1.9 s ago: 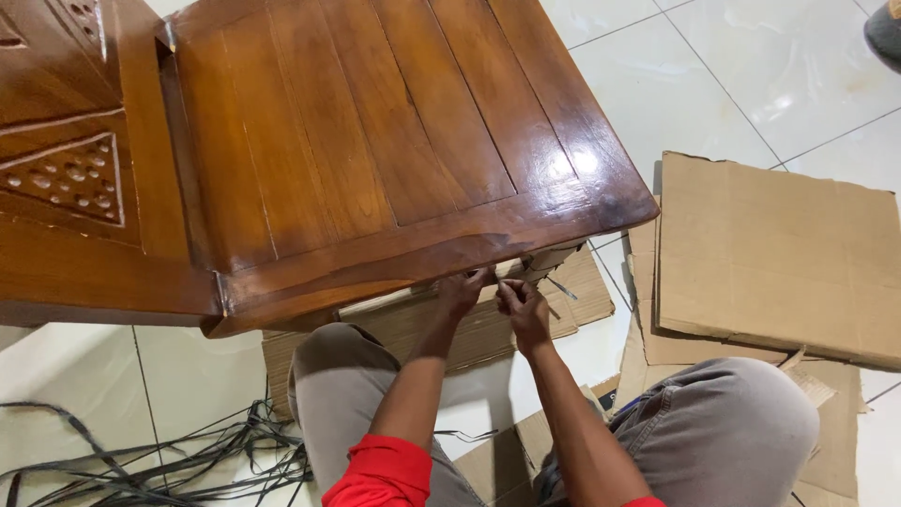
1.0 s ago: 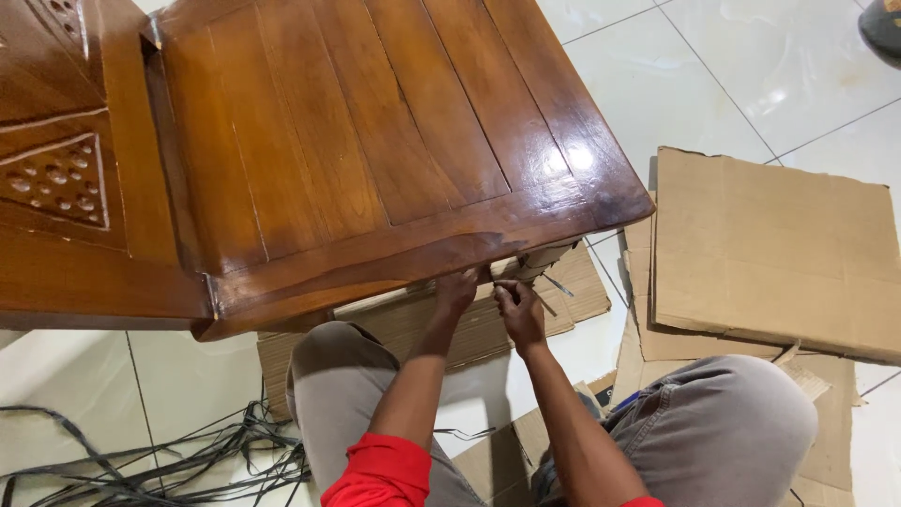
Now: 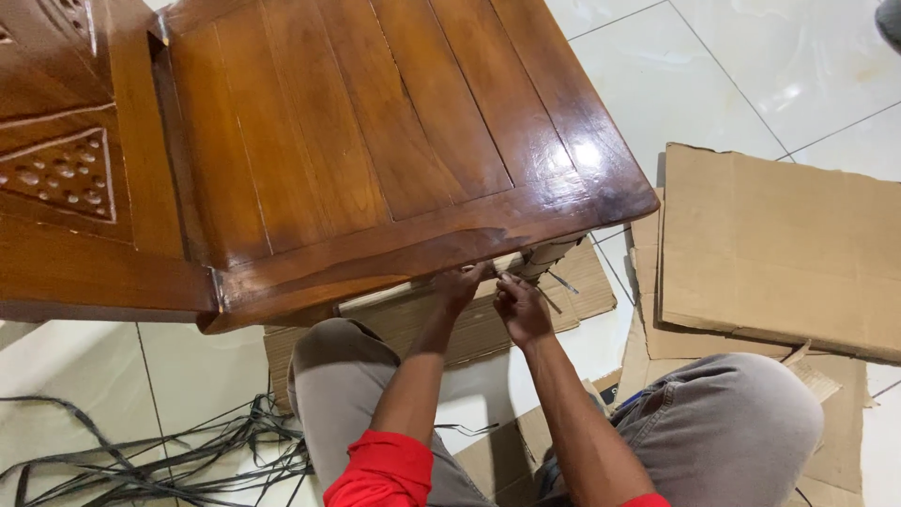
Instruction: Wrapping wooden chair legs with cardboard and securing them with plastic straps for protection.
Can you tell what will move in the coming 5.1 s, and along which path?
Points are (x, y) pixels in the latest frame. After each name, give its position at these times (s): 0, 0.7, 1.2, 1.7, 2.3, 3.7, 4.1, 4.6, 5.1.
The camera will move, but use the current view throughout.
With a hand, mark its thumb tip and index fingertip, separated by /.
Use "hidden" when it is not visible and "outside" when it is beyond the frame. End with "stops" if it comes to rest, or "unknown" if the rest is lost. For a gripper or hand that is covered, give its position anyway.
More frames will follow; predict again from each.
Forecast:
left hand: (468, 271)/(481, 265) (487, 277)/(481, 259) (504, 276)/(496, 282) (500, 276)/(489, 279) (503, 277)/(484, 279) (493, 275)/(493, 269) (503, 277)/(489, 285) (501, 280)/(487, 294) (493, 274)/(487, 285)

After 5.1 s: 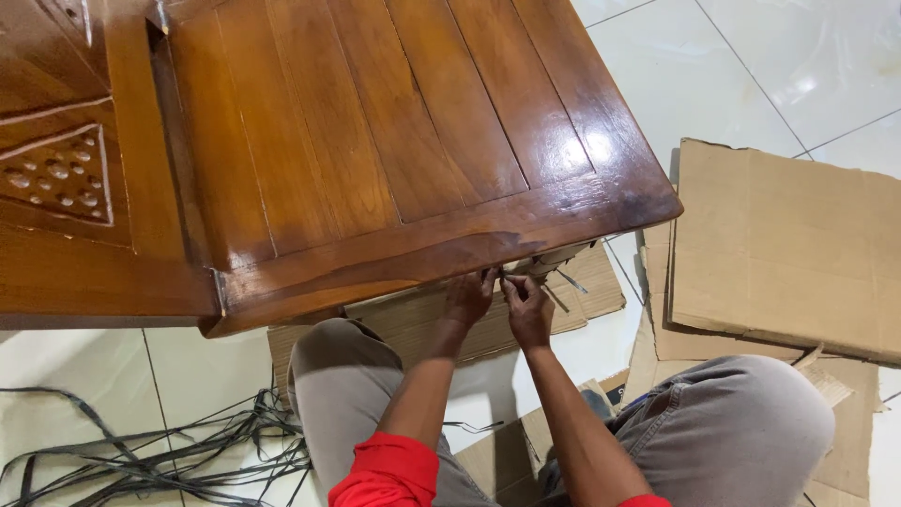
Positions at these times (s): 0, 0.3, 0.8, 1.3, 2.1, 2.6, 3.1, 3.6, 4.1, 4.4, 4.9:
short black plastic strap: (472, 427) (472, 427) (472, 427) (472, 427) (472, 427) (472, 427) (449, 389) (447, 341) (473, 337) (473, 357) (471, 349)
left hand: (500, 271)/(493, 281) (499, 267)/(487, 284) (484, 265)/(480, 273) (447, 277)/(447, 275) (377, 333)/(376, 328) (396, 329)/(395, 325) (401, 327)/(400, 323) (442, 323)/(442, 318) (468, 318)/(462, 321) (472, 314)/(472, 312) (476, 329)/(474, 326)
right hand: (504, 281)/(504, 282) (505, 282)/(504, 284) (500, 306)/(500, 304) (478, 354)/(484, 349) (452, 420)/(452, 399) (457, 354)/(465, 341) (468, 394)/(464, 377) (469, 330)/(473, 316) (492, 345)/(490, 347) (479, 366)/(479, 373) (487, 339)/(491, 334)

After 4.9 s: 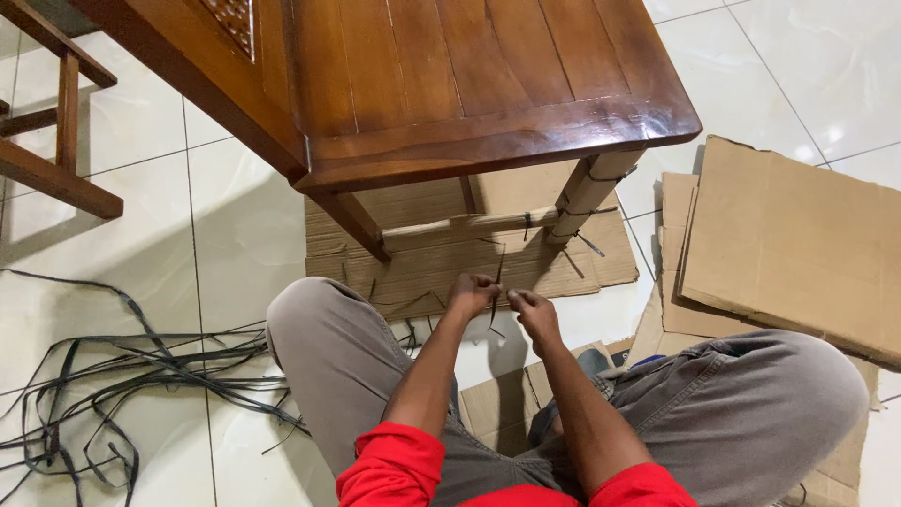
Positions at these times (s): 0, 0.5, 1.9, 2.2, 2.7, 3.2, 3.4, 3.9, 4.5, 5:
short black plastic strap: (497, 293) (507, 300) (495, 279) (504, 272) (510, 292) (496, 241) (491, 232) (488, 261) (493, 257) (482, 227)
left hand: (498, 290)/(497, 289) (511, 311)/(510, 310) (485, 265)/(484, 265) (488, 243)/(486, 240) (468, 219)/(473, 213) (474, 244)/(475, 231) (477, 237)/(474, 238) (482, 246)/(468, 252) (477, 242)/(470, 248) (473, 224)/(466, 237)
right hand: (509, 295)/(512, 294) (509, 286)/(510, 285) (500, 291)/(502, 297) (504, 282)/(504, 287) (506, 298)/(509, 298) (495, 260)/(497, 261) (494, 251)/(494, 248) (490, 257)/(496, 251) (491, 259)/(491, 258) (482, 254)/(477, 255)

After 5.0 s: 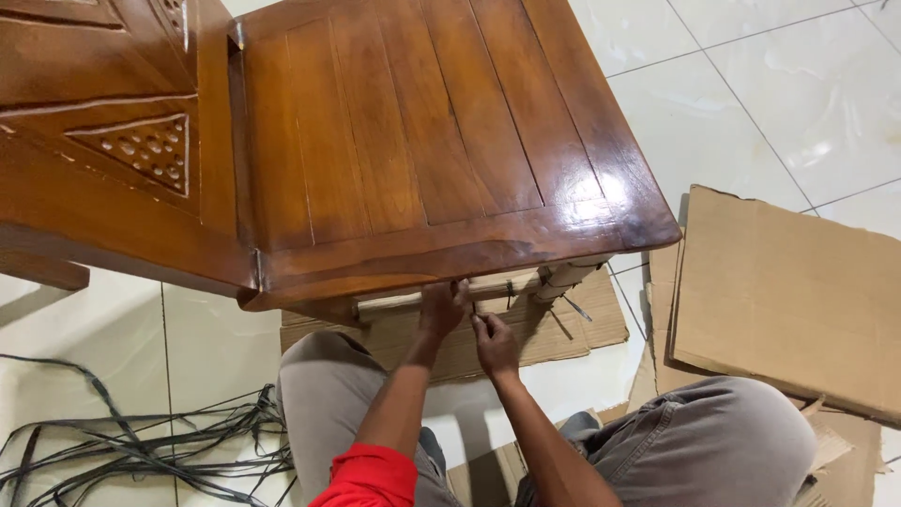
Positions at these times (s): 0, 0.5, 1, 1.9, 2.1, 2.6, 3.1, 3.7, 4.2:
short black plastic strap: (474, 313) (472, 310) (472, 302) (480, 287) (481, 289) (488, 288) (496, 287) (484, 293) (485, 301)
left hand: (466, 284)/(460, 297) (467, 291)/(469, 286) (470, 294)/(470, 286) (475, 296)/(477, 295) (477, 295)/(479, 296) (482, 293)/(482, 290) (475, 291)/(476, 296) (479, 293)/(480, 285) (483, 287)/(480, 286)
right hand: (477, 317)/(472, 318) (473, 323)/(472, 324) (473, 324)/(470, 327) (488, 277)/(495, 287) (483, 267)/(487, 272) (491, 254)/(490, 263) (524, 265)/(516, 273) (504, 304)/(506, 296) (482, 316)/(489, 298)

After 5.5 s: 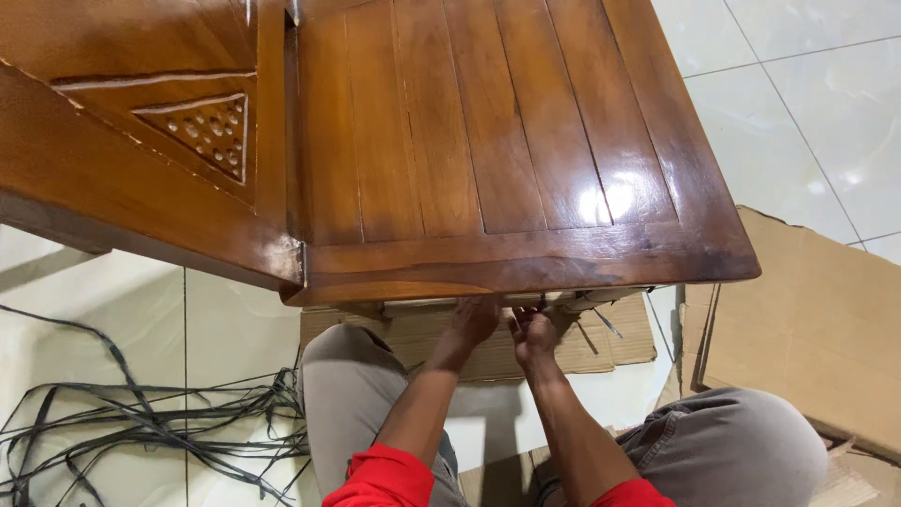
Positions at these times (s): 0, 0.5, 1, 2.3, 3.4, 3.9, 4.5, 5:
short black plastic strap: (507, 311) (503, 313) (500, 307) (505, 302) (502, 296) (506, 293) (495, 289) (495, 291)
left hand: (505, 302)/(493, 301) (497, 295)/(491, 288) (478, 291)/(479, 286) (503, 291)/(504, 292) (499, 297)/(500, 297) (505, 297)/(500, 292) (490, 275)/(478, 285) (478, 273)/(468, 279)
right hand: (524, 316)/(537, 305) (483, 331)/(493, 316) (498, 314)/(499, 314) (504, 313)/(502, 310) (503, 308)/(501, 300) (506, 299)/(505, 294) (507, 305)/(505, 299) (505, 315)/(497, 309)

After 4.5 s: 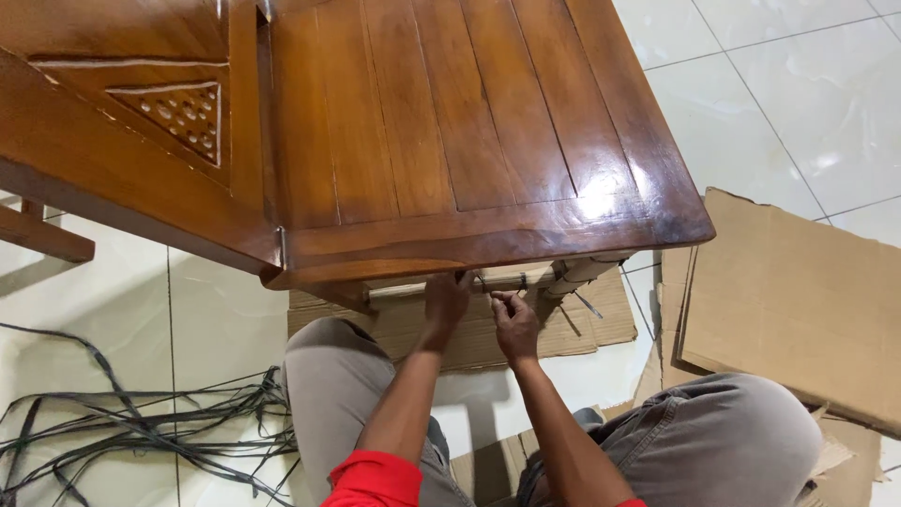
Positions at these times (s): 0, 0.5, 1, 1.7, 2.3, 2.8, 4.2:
left hand: (477, 272)/(465, 282) (466, 272)/(456, 278) (485, 278)/(484, 278) (486, 284)/(488, 280) (488, 287)/(489, 284) (487, 291)/(489, 286) (486, 296)/(487, 292)

